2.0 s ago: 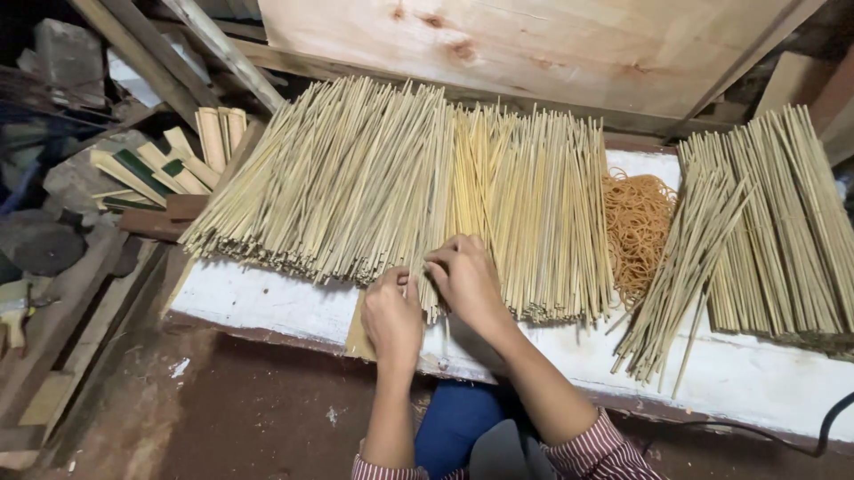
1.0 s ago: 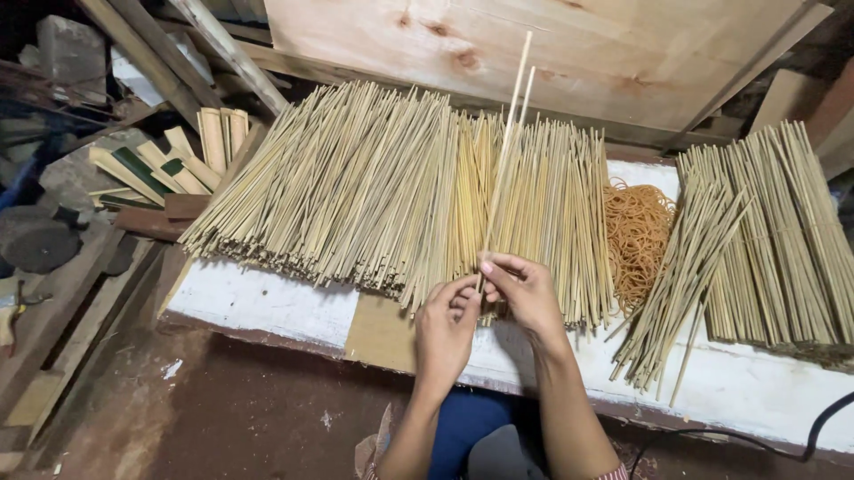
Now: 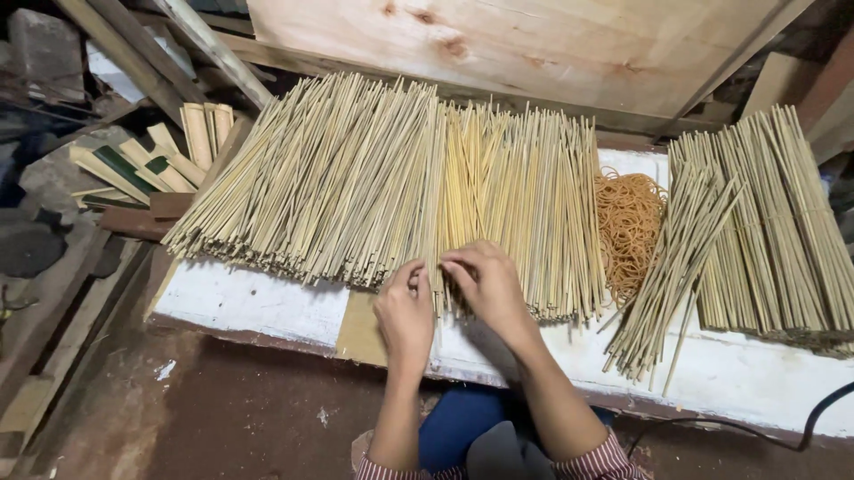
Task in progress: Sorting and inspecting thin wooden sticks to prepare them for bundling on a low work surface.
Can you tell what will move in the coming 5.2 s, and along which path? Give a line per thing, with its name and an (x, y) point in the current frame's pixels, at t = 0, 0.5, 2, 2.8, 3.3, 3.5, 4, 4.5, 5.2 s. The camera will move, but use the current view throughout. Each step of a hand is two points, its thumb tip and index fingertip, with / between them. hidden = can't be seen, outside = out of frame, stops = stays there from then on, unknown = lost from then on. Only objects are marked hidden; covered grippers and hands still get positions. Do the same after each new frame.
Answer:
pair of thin wooden sticks: hidden hidden hidden hidden hidden hidden hidden (459, 201) (693, 247)
left hand: (427, 277)/(424, 265) (430, 289)/(425, 273) (512, 295)/(517, 286) (528, 278)/(526, 274) (431, 282)/(425, 270) (433, 281)/(427, 272) (432, 283)/(428, 277) (425, 269)/(425, 252) (644, 352)/(642, 322)
right hand: (446, 267)/(440, 259) (438, 273)/(433, 269) (505, 278)/(511, 259) (545, 276)/(550, 263) (439, 270)/(444, 250) (442, 271)/(445, 248) (443, 268)/(443, 257) (462, 254)/(470, 233) (652, 311)/(666, 303)

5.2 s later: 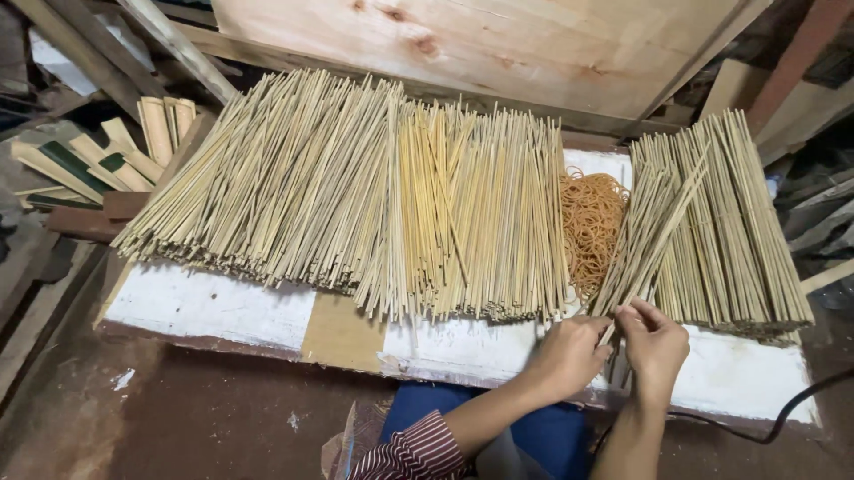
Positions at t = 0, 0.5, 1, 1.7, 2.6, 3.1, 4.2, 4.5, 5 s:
left hand: (611, 349)/(609, 320) (415, 276)/(412, 269) (390, 276)/(385, 273) (422, 296)/(425, 286) (460, 275)/(462, 263) (385, 262)/(382, 250) (389, 266)/(379, 252) (402, 265)/(390, 246) (409, 268)/(398, 250)
right hand: (619, 309)/(632, 301) (456, 285)/(459, 274) (423, 282)/(432, 266) (429, 279)/(435, 258) (515, 277)/(523, 261) (399, 268)/(398, 260) (397, 268)/(391, 262) (402, 264)/(397, 253) (407, 291)/(408, 263)

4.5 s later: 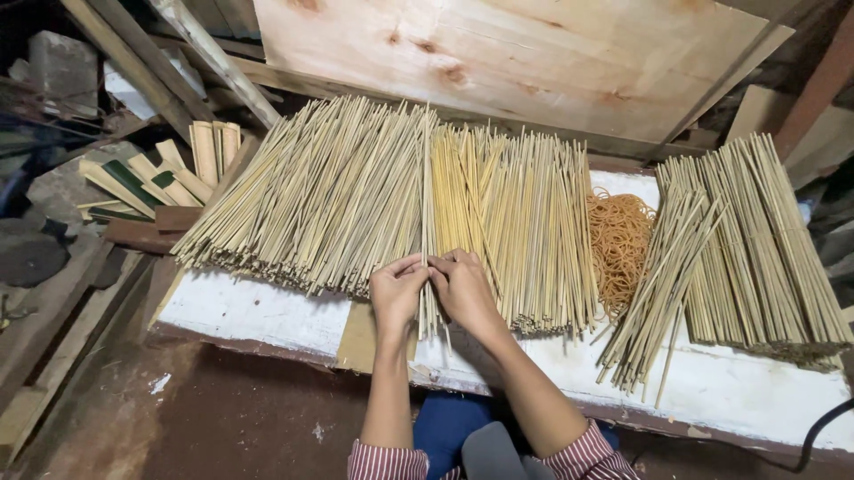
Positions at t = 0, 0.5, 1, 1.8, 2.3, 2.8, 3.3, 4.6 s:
small bunch of thin wooden sticks: (426, 223) (433, 226) (663, 235) hidden hidden hidden hidden hidden
pair of thin wooden sticks: hidden hidden hidden hidden hidden (459, 210) (671, 228) hidden
left hand: (432, 275)/(421, 257) (440, 278)/(429, 261) (644, 335)/(632, 301) (403, 279)/(398, 276) (393, 276)/(392, 277) (445, 292)/(444, 278) (614, 340)/(618, 322) (408, 278)/(409, 274)
right hand: (431, 275)/(426, 265) (437, 300)/(437, 273) (625, 323)/(633, 308) (416, 278)/(415, 276) (411, 281)/(422, 280) (452, 264)/(458, 245) (628, 311)/(641, 297) (428, 262)/(430, 254)

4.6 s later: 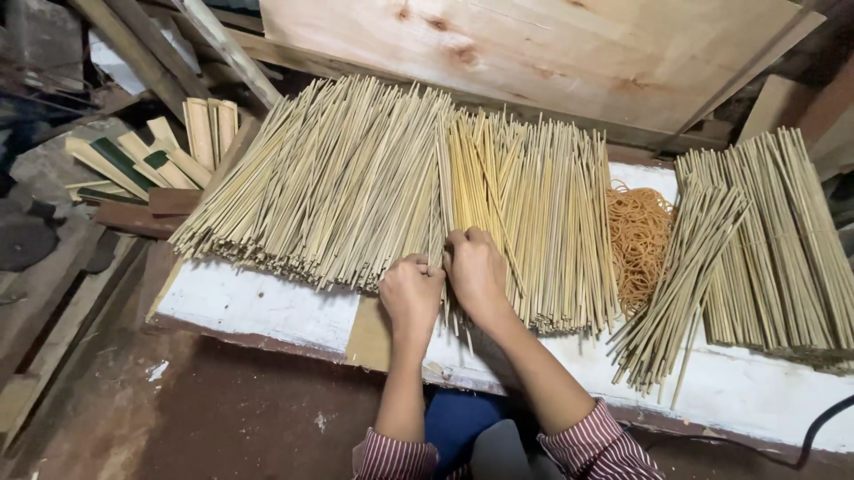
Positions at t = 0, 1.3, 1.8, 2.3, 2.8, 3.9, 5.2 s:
pair of thin wooden sticks: hidden hidden hidden hidden hidden (481, 165) (624, 208)
left hand: (428, 273)/(429, 268) (659, 353)/(663, 320) (424, 262)/(424, 250) (396, 263)/(394, 252) (393, 263)/(391, 261) (423, 276)/(440, 274) (550, 317)/(553, 306)
right hand: (450, 257)/(452, 248) (654, 295)/(682, 286) (454, 263)/(449, 258) (416, 267)/(423, 246) (421, 269)/(424, 249) (444, 256)/(444, 249) (563, 297)/(573, 280)

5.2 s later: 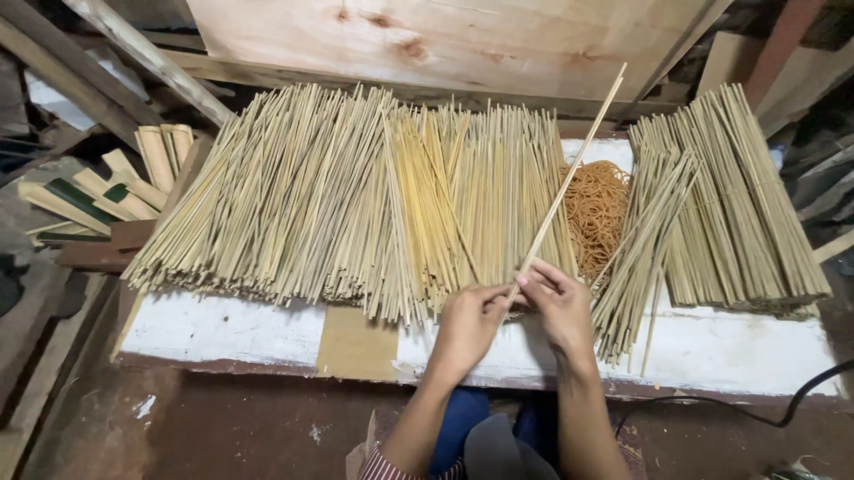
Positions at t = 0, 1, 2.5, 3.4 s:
left hand: (508, 301)/(511, 290) (319, 266)/(311, 255) (568, 311)/(568, 282) (335, 268)/(327, 258)
right hand: (518, 281)/(529, 261) (361, 265)/(358, 260) (562, 277)/(580, 265) (348, 264)/(343, 259)

